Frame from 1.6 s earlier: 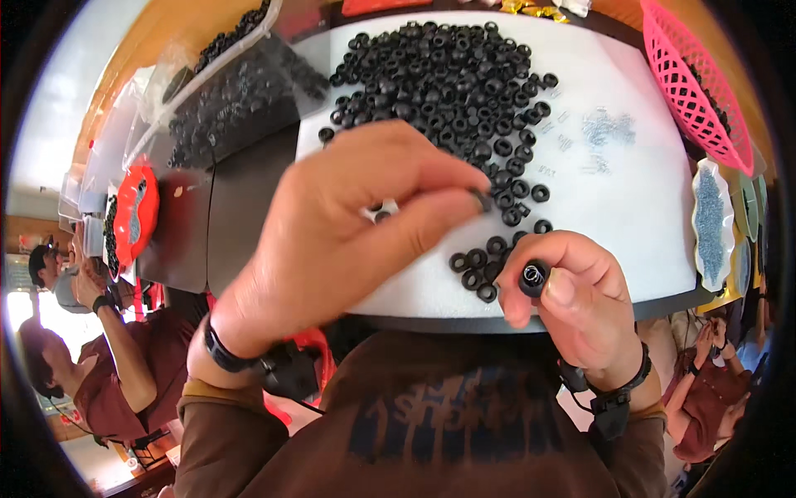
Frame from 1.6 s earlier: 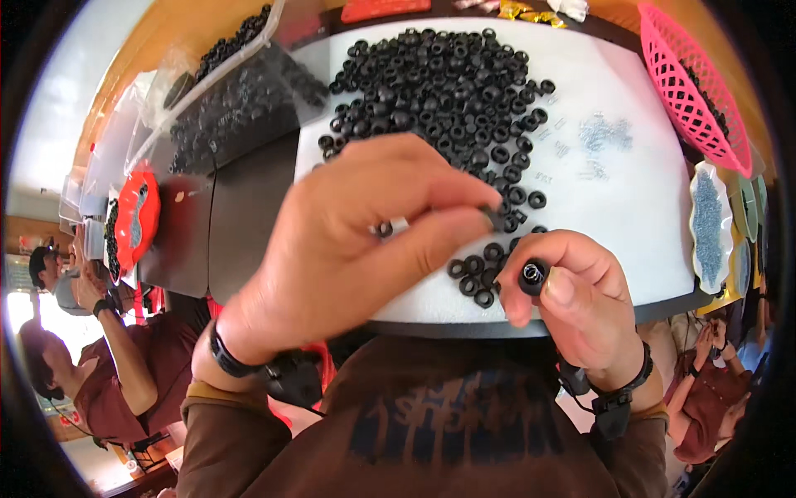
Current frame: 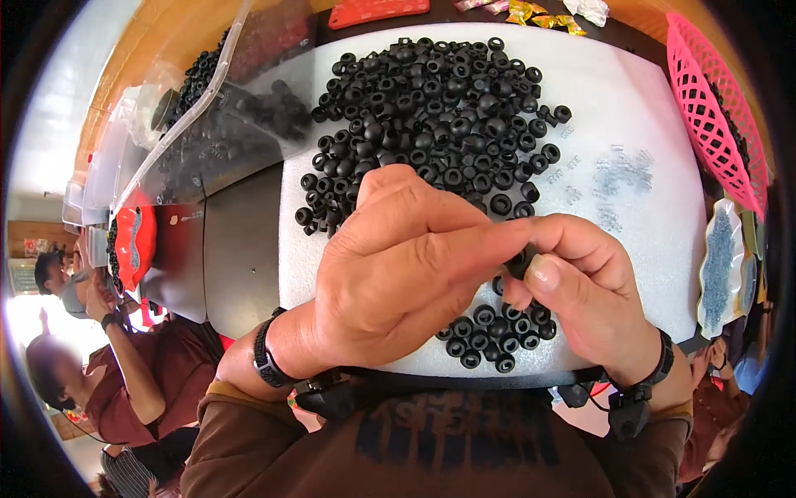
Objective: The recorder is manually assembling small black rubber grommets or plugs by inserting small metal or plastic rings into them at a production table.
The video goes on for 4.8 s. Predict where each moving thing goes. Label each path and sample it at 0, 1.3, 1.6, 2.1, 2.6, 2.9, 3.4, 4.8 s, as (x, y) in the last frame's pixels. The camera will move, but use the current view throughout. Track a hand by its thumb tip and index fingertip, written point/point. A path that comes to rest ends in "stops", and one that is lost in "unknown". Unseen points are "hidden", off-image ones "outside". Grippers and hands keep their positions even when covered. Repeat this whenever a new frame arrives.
round black plastic shell with spring inside: (520, 261) (525, 263) (528, 275) (520, 299) (524, 294) (517, 310) (509, 300) (512, 305)
left hand: (462, 260)/(509, 229) (484, 277)/(519, 221) (491, 286)/(524, 236) (495, 306)/(525, 244) (507, 290)/(524, 237) (512, 302)/(474, 268) (502, 322)/(459, 276) (497, 290)/(479, 284)
right hand: (533, 267)/(500, 250) (539, 259)/(490, 234) (536, 261)/(490, 239) (549, 284)/(491, 281) (555, 289)/(499, 283) (530, 297)/(490, 289) (532, 295)/(492, 291) (528, 295)/(500, 302)

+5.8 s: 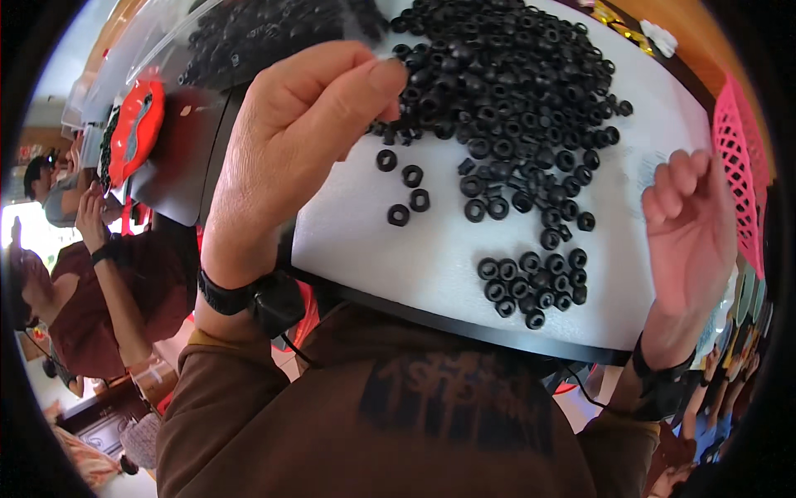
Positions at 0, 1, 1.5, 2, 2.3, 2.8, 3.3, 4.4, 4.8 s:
small black plastic plunger: hidden (392, 129) (461, 121) (456, 240) (453, 229) stops
round black plastic shell: hidden hidden hidden hidden hidden hidden hidden (617, 221) (626, 245)
small metal spring: hidden hidden hidden hidden hidden hidden hidden (517, 162) (623, 251)
left hand: (382, 70)/(377, 117) (387, 141)/(392, 125) (433, 145)/(447, 129) (434, 249)/(454, 229) (433, 230)/(463, 213) (586, 210)/(595, 205) (603, 193)/(613, 187) (496, 174)/(518, 142) (590, 263)/(624, 232)
right hand: (720, 162)/(694, 151) (687, 164)/(663, 193) (640, 187)/(623, 199) (701, 162)/(674, 156) (718, 170)/(692, 158) (728, 165)/(708, 164) (720, 174)/(694, 165) (614, 246)/(622, 216) (621, 275)/(620, 224)

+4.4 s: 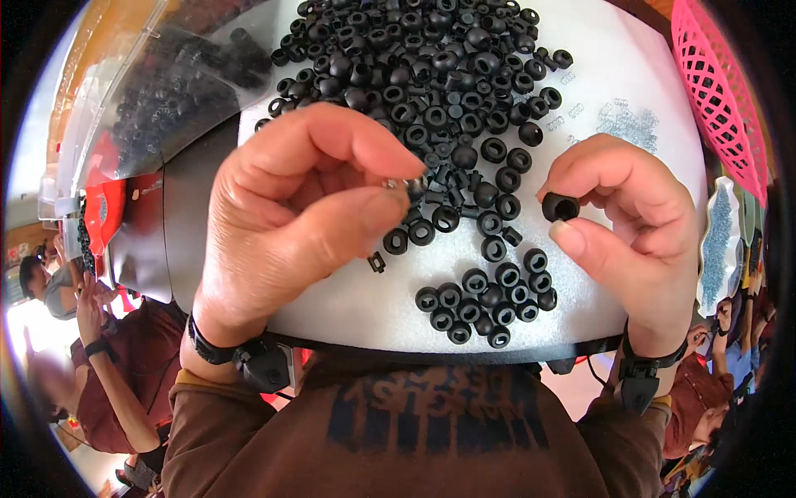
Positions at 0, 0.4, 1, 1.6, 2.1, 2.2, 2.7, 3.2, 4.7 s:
small black plastic plunger: (376, 263) (376, 263) (376, 263) (376, 263) (376, 263) (376, 263) (429, 256) (519, 244) (503, 216)
round black plastic shell: (560, 207) (567, 245) (570, 267) (606, 232) (631, 204) (631, 210) (612, 225) (569, 253) (521, 228)
small metal spring: (396, 184) (553, 266) hidden hidden (631, 188) (630, 197) (613, 212) (566, 245) hidden
left hand: (375, 207)/(389, 161) (508, 289)/(548, 242) (499, 283)/(568, 232) (542, 303)/(525, 276) (292, 202)/(294, 177) (311, 245)/(317, 225) (361, 275)/(377, 258) (488, 288)/(526, 224) (473, 238)/(499, 192)
right hand: (562, 238)/(565, 198) (564, 287)/(555, 218) (587, 302)/(568, 235) (592, 257)/(568, 227) (666, 201)/(601, 202) (668, 206)/(602, 206) (647, 231)/(578, 217) (569, 275)/(560, 248) (520, 266)/(524, 233)

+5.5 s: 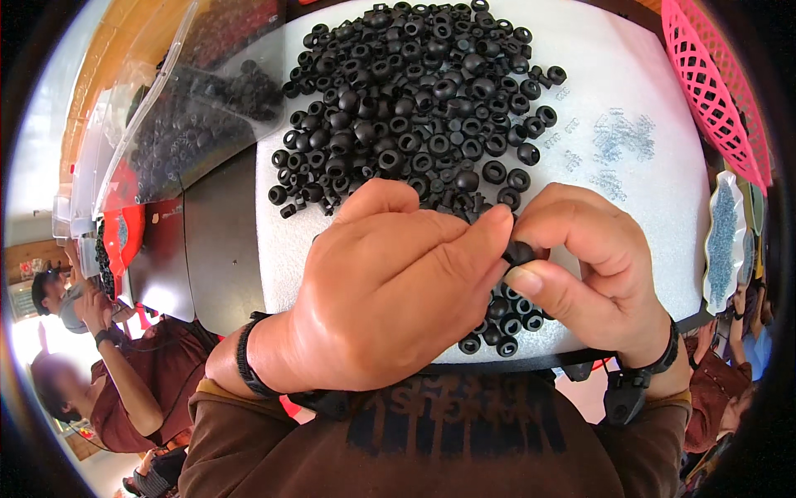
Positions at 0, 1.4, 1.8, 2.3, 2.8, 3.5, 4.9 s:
round black plastic shell: (519, 255) hidden hidden hidden hidden (362, 478) (386, 445)
left hand: (466, 263)/(500, 219) (521, 262)/(500, 261) (518, 320)/(497, 312) (481, 398)/(468, 386) (398, 420)/(390, 417) (361, 455)/(337, 478) (369, 439)/(371, 409)
right hand: (517, 284)/(521, 257) (540, 251)/(534, 241) (547, 288)/(530, 264) (523, 382)/(496, 331) (410, 422)/(407, 411) (368, 491)/(351, 468) (398, 471)/(396, 439)

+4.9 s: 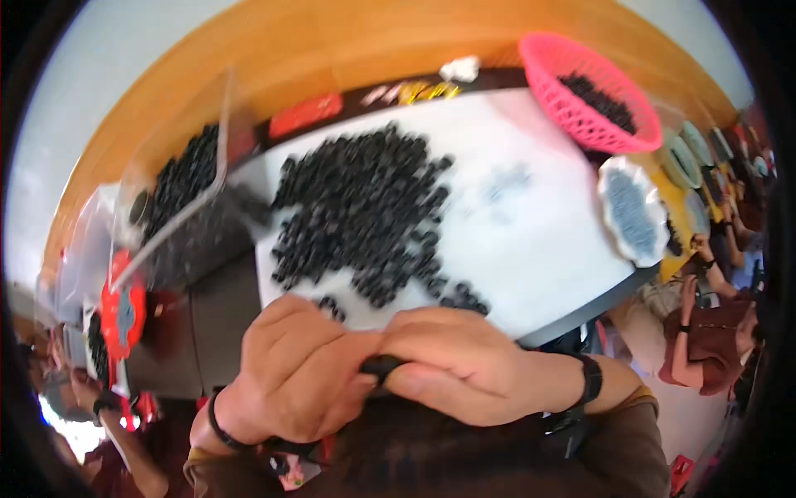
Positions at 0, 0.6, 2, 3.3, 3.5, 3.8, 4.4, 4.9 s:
round black plastic shell: (383, 369) (350, 251) (437, 192) (397, 208) (405, 205) (407, 202) (398, 213) (403, 218)
left hand: (372, 371)/(368, 339) (344, 255)/(321, 255) (415, 229)/(377, 216) (389, 234)/(374, 201) (388, 240)/(375, 206) (386, 237)/(377, 194) (392, 238)/(393, 175) (407, 235)/(381, 192)
right hand: (396, 384)/(389, 365) (364, 263)/(393, 246) (461, 179)/(431, 176) (399, 212)/(382, 221) (403, 212)/(386, 223) (404, 201)/(384, 215) (407, 189)/(375, 206) (408, 197)/(381, 204)

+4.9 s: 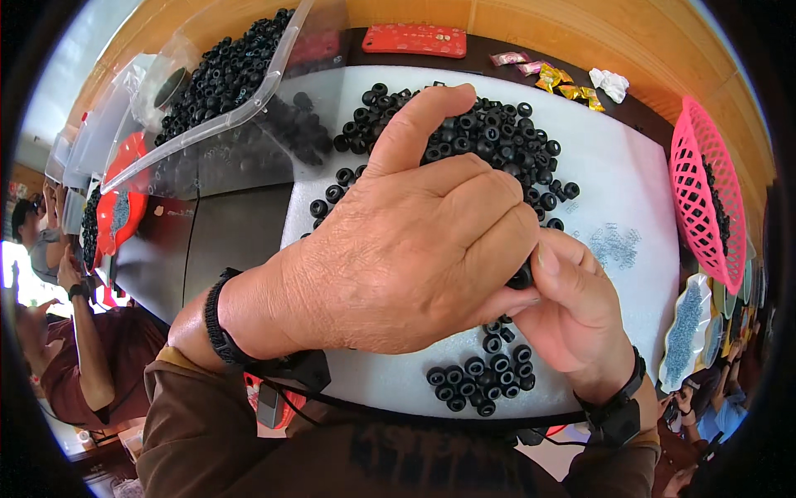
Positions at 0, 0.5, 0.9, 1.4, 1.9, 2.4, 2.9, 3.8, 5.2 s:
round black plastic shell: (520, 276) (522, 275) (525, 273) (519, 274) (506, 268) (515, 270) (522, 291) hidden (513, 285)
left hand: (508, 292)/(510, 224) (509, 281)/(495, 230) (516, 278)/(511, 225) (508, 269)/(490, 222) (489, 275)/(462, 242) (485, 275)/(462, 254) (490, 280)/(466, 264) (470, 272)/(459, 249) (524, 254)/(477, 280)
right hand: (542, 252)/(500, 240) (546, 242)/(500, 240) (558, 243)/(505, 231) (552, 243)/(497, 237) (530, 238)/(481, 241) (535, 234)/(482, 259) (543, 261)/(497, 295) (522, 268)/(481, 255) (543, 263)/(470, 253)

